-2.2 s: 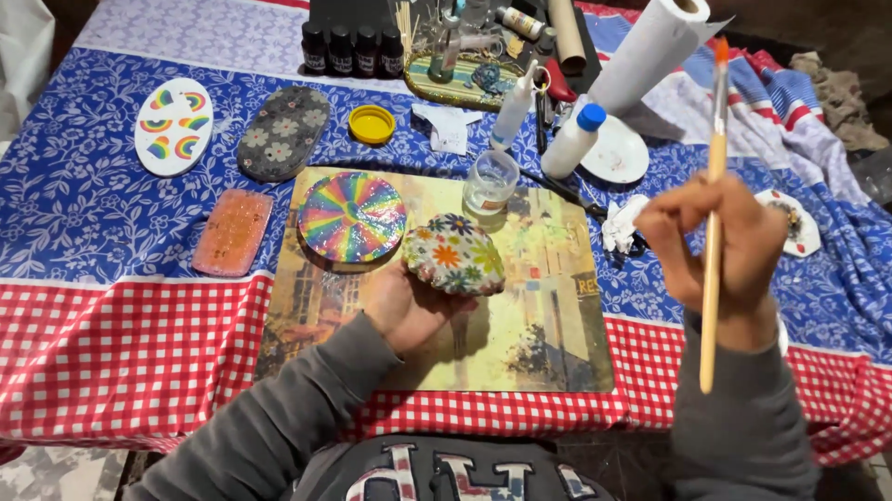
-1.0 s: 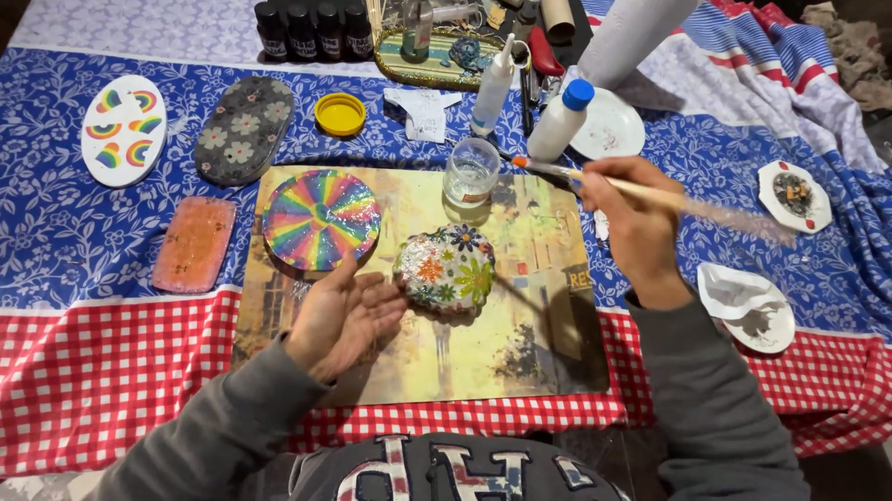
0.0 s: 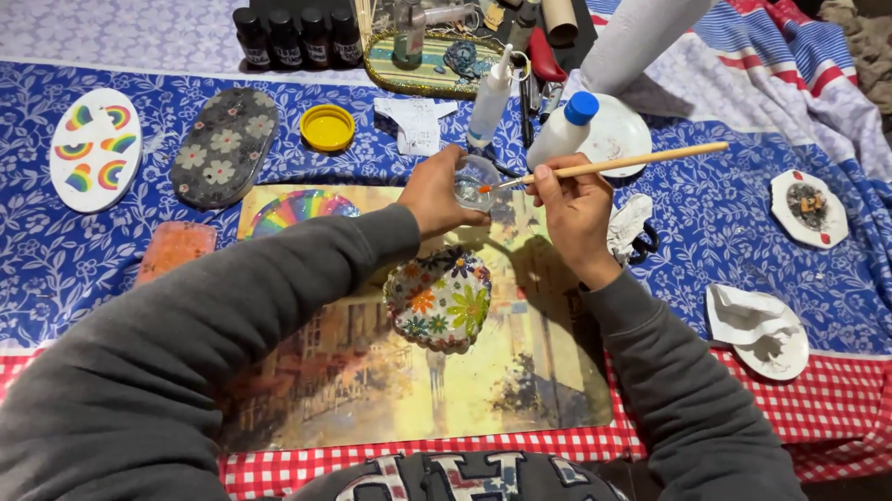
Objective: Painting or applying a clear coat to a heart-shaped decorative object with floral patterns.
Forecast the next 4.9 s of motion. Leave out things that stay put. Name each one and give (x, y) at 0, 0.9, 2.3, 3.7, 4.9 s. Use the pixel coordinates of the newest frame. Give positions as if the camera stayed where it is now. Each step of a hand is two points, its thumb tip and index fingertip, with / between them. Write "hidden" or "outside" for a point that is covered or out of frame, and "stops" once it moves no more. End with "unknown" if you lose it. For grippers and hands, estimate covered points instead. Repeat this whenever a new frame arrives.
wooden paintbrush with orange bristles: (602, 166) (690, 245) (629, 238) (636, 278) (539, 278)
small clear jar: (475, 184) (434, 276) (414, 287) (403, 284) (335, 308)
left hand: (487, 222)/(466, 161) (445, 301)/(419, 232) (428, 321)/(396, 247) (431, 306)/(378, 241) (383, 337)/(319, 263)
right hand: (541, 169)/(541, 171) (561, 247)/(563, 246) (541, 245)/(546, 263) (545, 268)/(539, 270) (539, 280)/(547, 261)

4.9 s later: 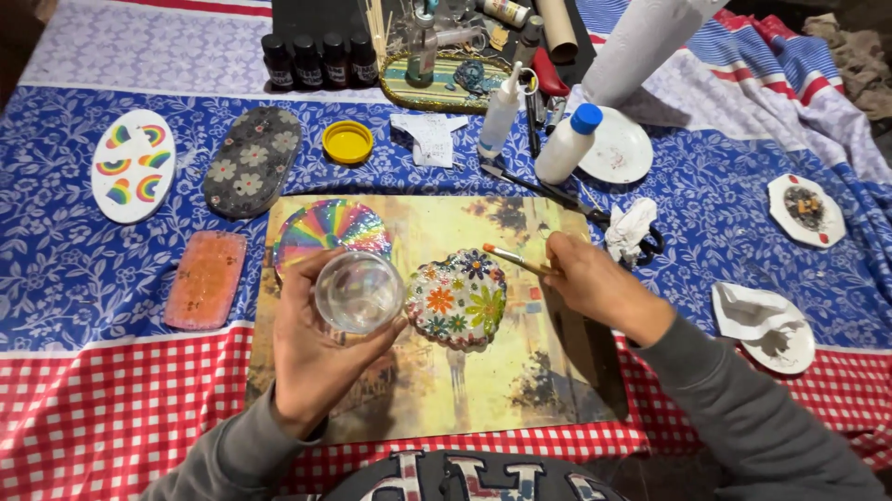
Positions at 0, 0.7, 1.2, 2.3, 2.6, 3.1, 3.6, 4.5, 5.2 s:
wooden paintbrush with orange bristles: (549, 274) (559, 280) (566, 285) stops
small clear jar: (360, 294) (344, 273) (363, 290) (490, 429) (504, 393) (506, 398) (388, 170) (394, 153) (394, 153)
yellow jar lid: (347, 142) (338, 148) (343, 131) (526, 451) (531, 425) (523, 431) (402, 146) (393, 128) (393, 128)
left hand: (403, 324)/(344, 254) (387, 312)/(331, 239) (383, 321)/(364, 251) (494, 457)/(484, 368) (517, 452)/(448, 332) (504, 439)/(472, 375) (396, 147)/(393, 175) (410, 445)/(401, 441) (477, 431)/(474, 389)
right hand: (549, 277)/(556, 258) (363, 166)/(322, 149) (343, 171)/(349, 112) (517, 436)/(498, 324) (515, 419)/(492, 332) (519, 400)/(494, 339) (572, 376)/(523, 310) (724, 349)/(663, 366) (512, 426)/(485, 400)

